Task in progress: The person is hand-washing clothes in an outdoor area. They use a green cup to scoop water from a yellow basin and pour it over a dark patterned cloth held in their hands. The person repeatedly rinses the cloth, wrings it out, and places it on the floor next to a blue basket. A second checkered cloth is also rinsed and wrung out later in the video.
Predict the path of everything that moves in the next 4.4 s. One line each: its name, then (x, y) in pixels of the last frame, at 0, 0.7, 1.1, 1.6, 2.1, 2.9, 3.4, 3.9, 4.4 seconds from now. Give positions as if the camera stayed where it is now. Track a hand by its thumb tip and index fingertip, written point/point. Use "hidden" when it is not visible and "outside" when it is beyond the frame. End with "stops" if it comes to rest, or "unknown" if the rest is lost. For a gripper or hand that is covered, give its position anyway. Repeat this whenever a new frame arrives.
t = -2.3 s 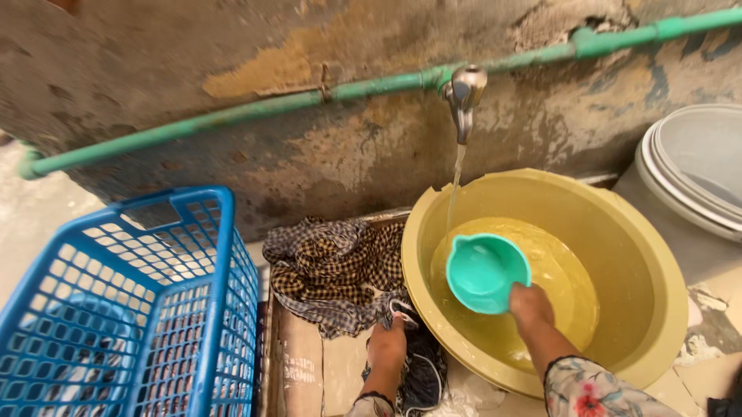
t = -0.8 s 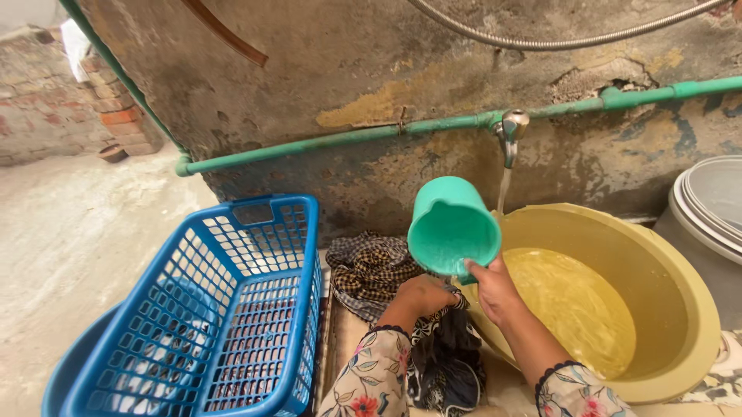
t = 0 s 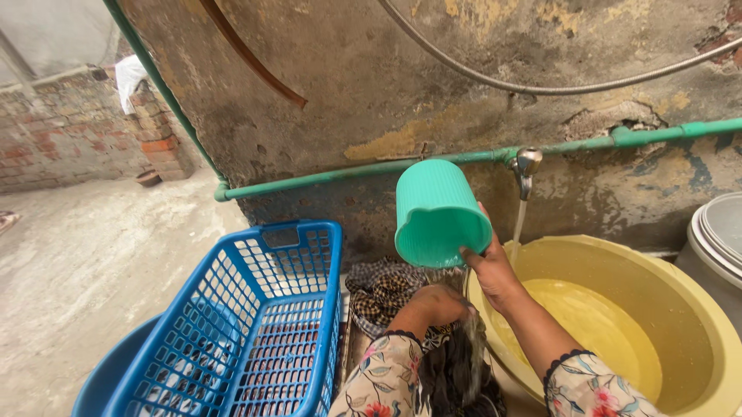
green plastic cup: (441, 215) (515, 242) (548, 293) (599, 321) (515, 332) (463, 221) (460, 173) (517, 221) (551, 321)
dark patterned cloth with white trim: (458, 371) (454, 347) (460, 218) (442, 395) (452, 392) (459, 361) (451, 339) (453, 199) (447, 381)
left hand: (473, 314)/(464, 307) (432, 242)/(430, 256) (411, 75)/(429, 77) outside (464, 364)/(458, 371) (473, 299)/(466, 289) (457, 249)/(453, 245) (429, 7)/(428, 22) (452, 397)/(449, 396)
right hand: (460, 250)/(477, 207) (531, 272)/(561, 239) (557, 321)/(592, 307) (591, 346)/(620, 323) (521, 356)/(539, 329) (484, 256)/(509, 210) (492, 222)/(505, 170) (526, 262)/(564, 225) (564, 347)/(591, 331)

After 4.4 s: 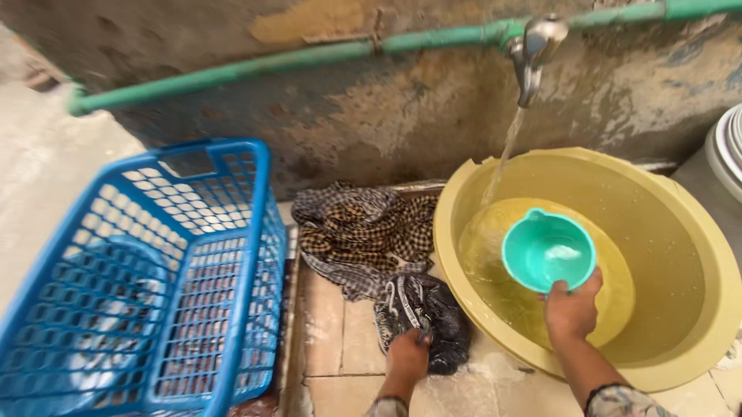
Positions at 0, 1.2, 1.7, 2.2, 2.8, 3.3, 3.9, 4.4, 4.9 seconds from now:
green plastic cup: (548, 253) (485, 139) hidden (555, 247) hidden hidden hidden hidden hidden
dark patterned cloth with white trim: (422, 319) (436, 307) (431, 282) (419, 167) (407, 166) (389, 251) (391, 257) (390, 297) (352, 286)
left hand: (427, 336)/(423, 334) (442, 235)/(444, 224) (441, 172)/(439, 165) outside outside (308, 193)/(283, 209) (323, 263)/(337, 246) (347, 290)/(382, 271) (364, 226)/(387, 240)
right hand: (561, 284)/(597, 264) (494, 186)/(543, 121) (502, 123)/(538, 8) (560, 255)/(580, 232) (416, 311)/(427, 286) (427, 217)/(427, 186) (460, 251)/(456, 236) (413, 262)/(408, 232) (349, 369)/(329, 349)

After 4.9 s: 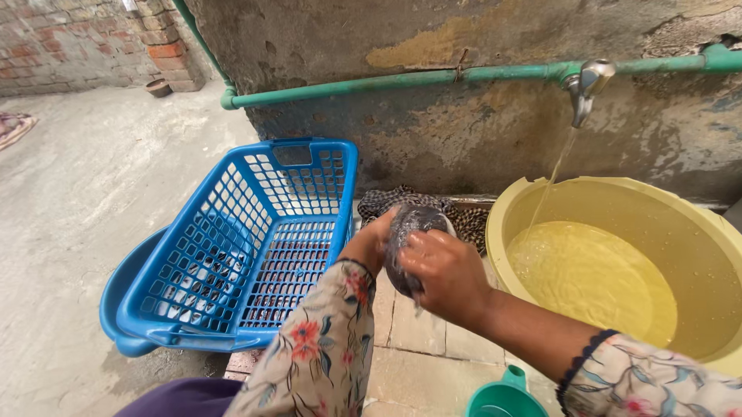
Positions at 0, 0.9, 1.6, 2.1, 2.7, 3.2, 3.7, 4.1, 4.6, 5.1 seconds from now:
dark patterned cloth with white trim: (414, 241) (435, 250) (459, 255) (491, 269) (491, 212) (501, 224) (446, 188) (447, 242) (467, 291) (459, 237)
left hand: (421, 208)/(438, 220) (440, 213)/(451, 226) (416, 262)/(429, 228) (434, 214)/(428, 207) (378, 178)/(378, 170) (483, 197)/(481, 195) (410, 70)/(444, 67) (394, 94)/(414, 98) (481, 249)/(477, 231) (415, 182)/(415, 167)
right hand: (415, 282)/(405, 262) (451, 285)/(433, 276) (510, 194)/(507, 209) (529, 198)/(518, 191) (601, 129)/(560, 102) (509, 161)/(538, 71) (486, 242)/(510, 175) (493, 269)/(491, 264) (508, 165)/(501, 172) (546, 139)/(542, 139)

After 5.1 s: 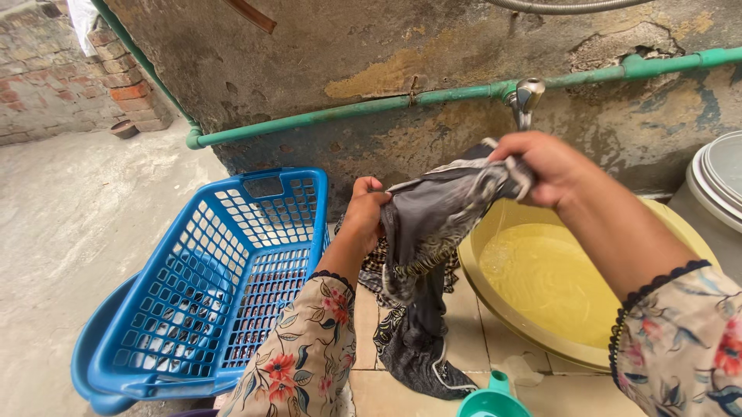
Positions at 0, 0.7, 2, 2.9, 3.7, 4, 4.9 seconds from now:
green plastic cup: (493, 404) (493, 404) (530, 231) (568, 258) (493, 275) (489, 245) (399, 174)
dark patterned cloth with white trim: (427, 249) (426, 272) (440, 231) (407, 318) (413, 325) (423, 327) (430, 324)
left hand: (382, 201)/(380, 187) (394, 205)/(407, 214) (403, 106)/(411, 99) (441, 307)/(429, 309) (434, 279)/(429, 292) (447, 277)/(440, 283) (429, 280)/(413, 269)
right hand: (491, 153)/(488, 153) (464, 196)/(459, 201) (562, 241)/(553, 250) (560, 289)/(589, 257) (505, 300)/(506, 302) (507, 272)/(509, 260) (457, 195)/(457, 146)

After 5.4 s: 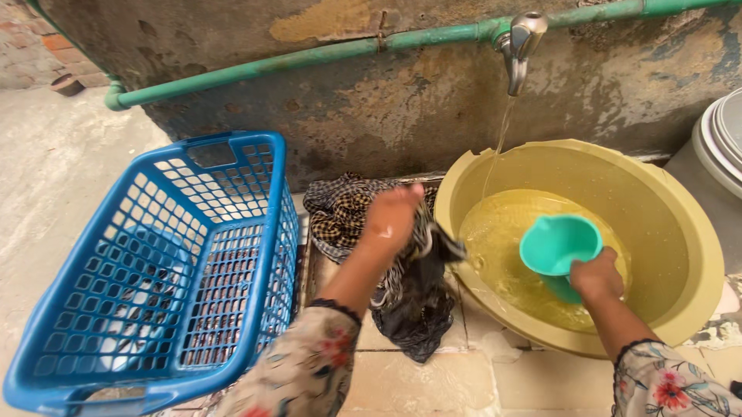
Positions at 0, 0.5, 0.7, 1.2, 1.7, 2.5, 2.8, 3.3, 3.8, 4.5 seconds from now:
green plastic cup: (560, 251) (586, 251) (543, 261) (475, 189) (451, 162) (519, 204) (512, 208) (595, 248) (492, 246) (435, 154)
dark patterned cloth with white trim: (415, 287) (411, 284) (428, 298) (432, 305) (442, 312) (413, 106) (405, 132) (390, 286) (383, 295) (410, 287)
left hand: (423, 185)/(418, 210) (361, 221)/(362, 222) (411, 294)/(402, 297) (433, 254)/(421, 261) (448, 271)/(428, 269) outside outside (413, 280)/(408, 293) (423, 260)/(422, 278) (421, 239)/(404, 236)
right hand: (573, 261)/(606, 257) (575, 270)/(595, 239) (532, 276)/(550, 244) (496, 221)/(522, 172) (479, 214)/(477, 170) (526, 232)/(562, 196) (522, 232)/(554, 196) (577, 269)/(585, 233) (500, 246)/(523, 231) (453, 190)/(424, 164)

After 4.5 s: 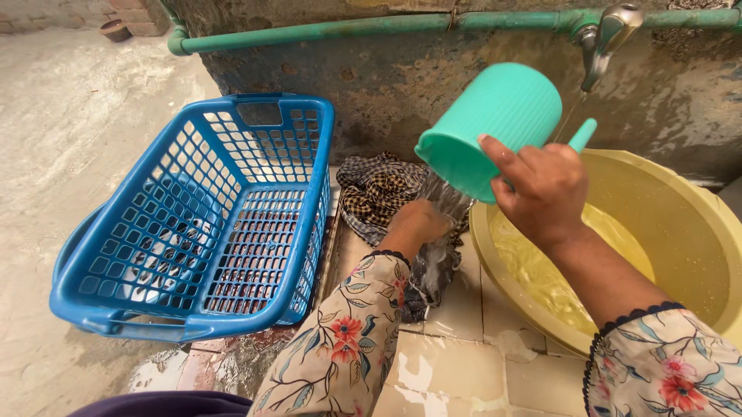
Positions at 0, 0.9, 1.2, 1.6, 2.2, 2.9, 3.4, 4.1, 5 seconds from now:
green plastic cup: (493, 131) (607, 276) (523, 256) (504, 185) (482, 163) (560, 269) (498, 200) (540, 188) (565, 265)
dark patterned cloth with white trim: (430, 270) (400, 274) (398, 275) (399, 276) (424, 280) (398, 272) (401, 276) (420, 282) (408, 265)
left hand: (450, 223)/(431, 218) (464, 246)/(454, 261) (462, 247)/(460, 263) (453, 240)/(446, 248) (448, 239)/(441, 242) (458, 247)/(453, 255) (457, 243)/(451, 246) (428, 227)/(424, 236) (343, 141)/(351, 172)
right hand: (504, 172)/(481, 139) (594, 284)/(609, 275) (529, 272)/(541, 267) (513, 220)/(538, 213) (491, 231)/(501, 221) (550, 277)/(558, 273) (513, 231)/(529, 224) (539, 236)/(543, 228) (453, 270)/(457, 258)

